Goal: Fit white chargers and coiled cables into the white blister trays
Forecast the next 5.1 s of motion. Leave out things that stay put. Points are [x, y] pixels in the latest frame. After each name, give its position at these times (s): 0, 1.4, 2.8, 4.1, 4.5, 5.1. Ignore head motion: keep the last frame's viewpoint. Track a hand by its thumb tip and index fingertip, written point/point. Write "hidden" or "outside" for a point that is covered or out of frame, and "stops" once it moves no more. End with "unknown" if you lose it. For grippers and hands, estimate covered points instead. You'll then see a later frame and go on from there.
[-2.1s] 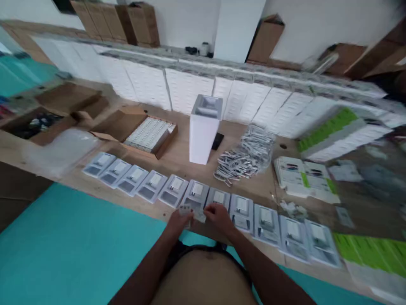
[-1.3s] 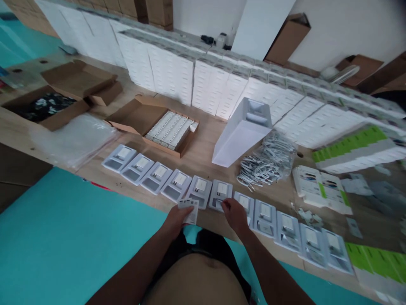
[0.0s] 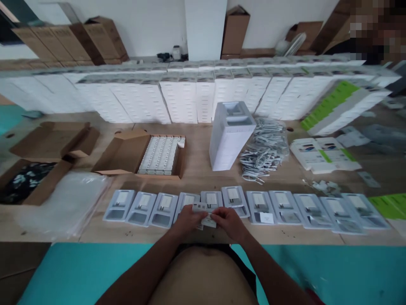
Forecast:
stack of small paper leaflets: [201, 210] [191, 225] [145, 224] [148, 249] [124, 230] [114, 221]
small paper leaflet: [209, 222] [203, 220] hidden [216, 217] stops
small paper leaflet: hidden hidden hidden [157, 265] [132, 245] [157, 220]
left hand: [208, 214]/[208, 213] [195, 216]/[197, 216] [147, 221]/[154, 217] [156, 259]/[155, 256] [127, 240]/[130, 236] [115, 218]/[123, 217]
right hand: [211, 216]/[212, 219] [207, 219]/[199, 220] [187, 218]/[188, 219] [161, 254]/[161, 259] [139, 235]/[140, 237] [163, 219]/[163, 217]

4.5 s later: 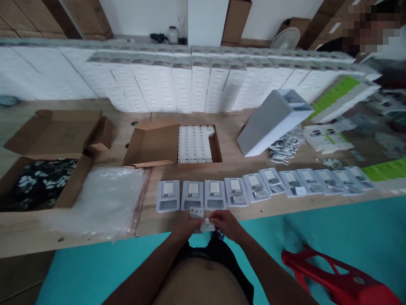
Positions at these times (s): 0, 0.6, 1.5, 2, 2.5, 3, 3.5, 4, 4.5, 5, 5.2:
stack of small paper leaflets: [197, 213] [183, 206] [190, 205] [187, 207] [166, 205] [177, 206] [183, 212] [176, 219] [169, 202] hidden hidden
small paper leaflet: [207, 225] [215, 203] hidden hidden hidden hidden hidden hidden hidden hidden hidden
small paper leaflet: hidden hidden [202, 212] [194, 214] [191, 204] hidden hidden hidden hidden hidden hidden
left hand: [205, 221]/[204, 218] [186, 203]/[188, 203] [198, 209]/[199, 204] [191, 209]/[194, 207] [166, 202]/[173, 198] [177, 208]/[181, 201] [181, 211]/[179, 209] [175, 213]/[173, 219] [167, 202]/[168, 201] [167, 206]/[169, 205] [170, 210]/[174, 207]
right hand: [212, 215]/[211, 218] [222, 200]/[220, 199] [207, 203]/[201, 206] [196, 209]/[197, 211] [196, 204]/[196, 201] [178, 208]/[179, 202] [189, 207]/[185, 205] [180, 214]/[181, 218] [196, 208]/[192, 204] [199, 205]/[193, 204] [197, 204]/[192, 206]

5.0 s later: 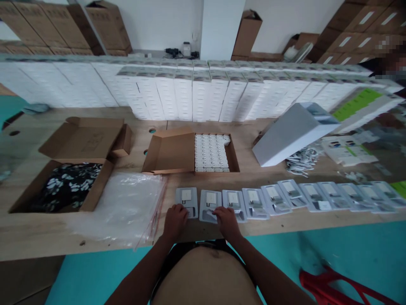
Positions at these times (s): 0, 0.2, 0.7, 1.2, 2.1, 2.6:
left hand: [186, 214]/[187, 214] [188, 219]/[192, 216] [188, 222]/[193, 214] [193, 221]/[200, 207] [198, 219]/[204, 213] [199, 224]/[204, 213]
right hand: [218, 215]/[212, 214] [215, 215]/[210, 216] [211, 216]/[209, 216] [212, 220]/[207, 212] [237, 217]/[235, 218] [238, 212]/[236, 214]

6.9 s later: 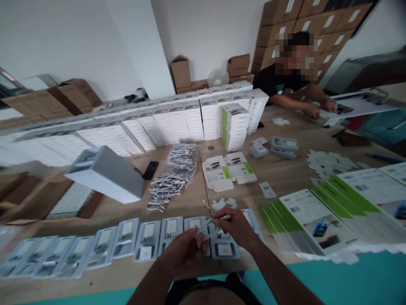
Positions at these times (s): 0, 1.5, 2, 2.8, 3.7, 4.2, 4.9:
coiled white cable: [204, 230] [184, 217] [187, 223] [189, 228] [196, 236] [251, 231] [251, 236]
left hand: [198, 226]/[198, 243] [178, 221]/[182, 213] [184, 224]/[191, 229] [184, 227]/[187, 232] [193, 242]/[192, 244] [242, 249]/[246, 231] [247, 251]/[251, 244]
right hand: [214, 219]/[214, 219] [200, 224]/[195, 220] [194, 219]/[192, 217] [194, 231]/[195, 233] [202, 238]/[200, 230] [267, 235]/[266, 233] [260, 245]/[257, 247]

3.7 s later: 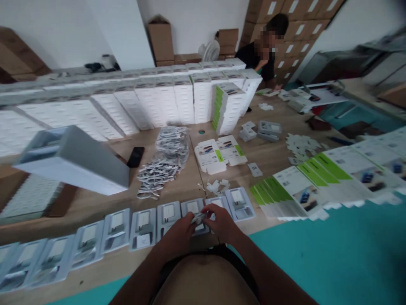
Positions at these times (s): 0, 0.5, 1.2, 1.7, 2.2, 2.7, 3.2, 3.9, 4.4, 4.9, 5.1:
coiled white cable: [199, 219] [248, 207] [247, 211] [247, 215] [240, 213] stops
coiled white cable: hidden hidden hidden hidden hidden hidden [148, 194] [150, 195] [161, 205] [174, 207] [178, 210]
left hand: [197, 224]/[196, 227] [240, 223]/[242, 207] [243, 224]/[246, 217] [231, 220]/[232, 210] [153, 183]/[152, 180] [145, 181]/[143, 179] [147, 193]/[150, 183] [143, 187]/[146, 186] [158, 205]/[164, 208] [175, 214]/[173, 216] [177, 221]/[176, 220]
right hand: [205, 219]/[203, 212] [262, 208]/[260, 207] [253, 217]/[250, 219] [253, 221]/[246, 216] [223, 233]/[220, 225] [197, 223]/[193, 218] [178, 197]/[174, 188] [164, 169]/[162, 168] [169, 186]/[162, 183] [181, 197]/[182, 199] [185, 204]/[183, 200]

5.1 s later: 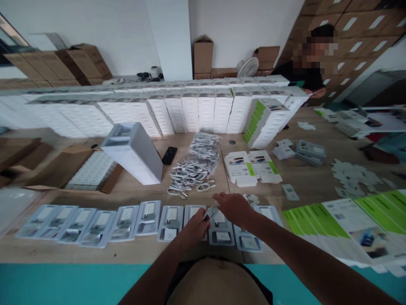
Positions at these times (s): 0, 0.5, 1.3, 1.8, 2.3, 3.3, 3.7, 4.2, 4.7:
coiled white cable: [211, 213] [209, 215] [215, 213] [210, 224] [211, 221] [210, 217] [209, 221] [222, 226] [251, 239]
left hand: [209, 223]/[208, 222] [207, 223]/[207, 222] [199, 224]/[207, 216] [202, 231]/[211, 214] [209, 220]/[209, 212] [208, 224]/[208, 225] [212, 228]/[212, 227] [218, 232]/[220, 232] [241, 245]/[248, 240]
right hand: [219, 208]/[216, 204] [220, 211]/[218, 212] [216, 213]/[215, 205] [213, 223]/[218, 220] [216, 223]/[219, 218] [220, 214]/[219, 218] [214, 215]/[214, 219] [228, 226]/[226, 221] [261, 243]/[257, 243]

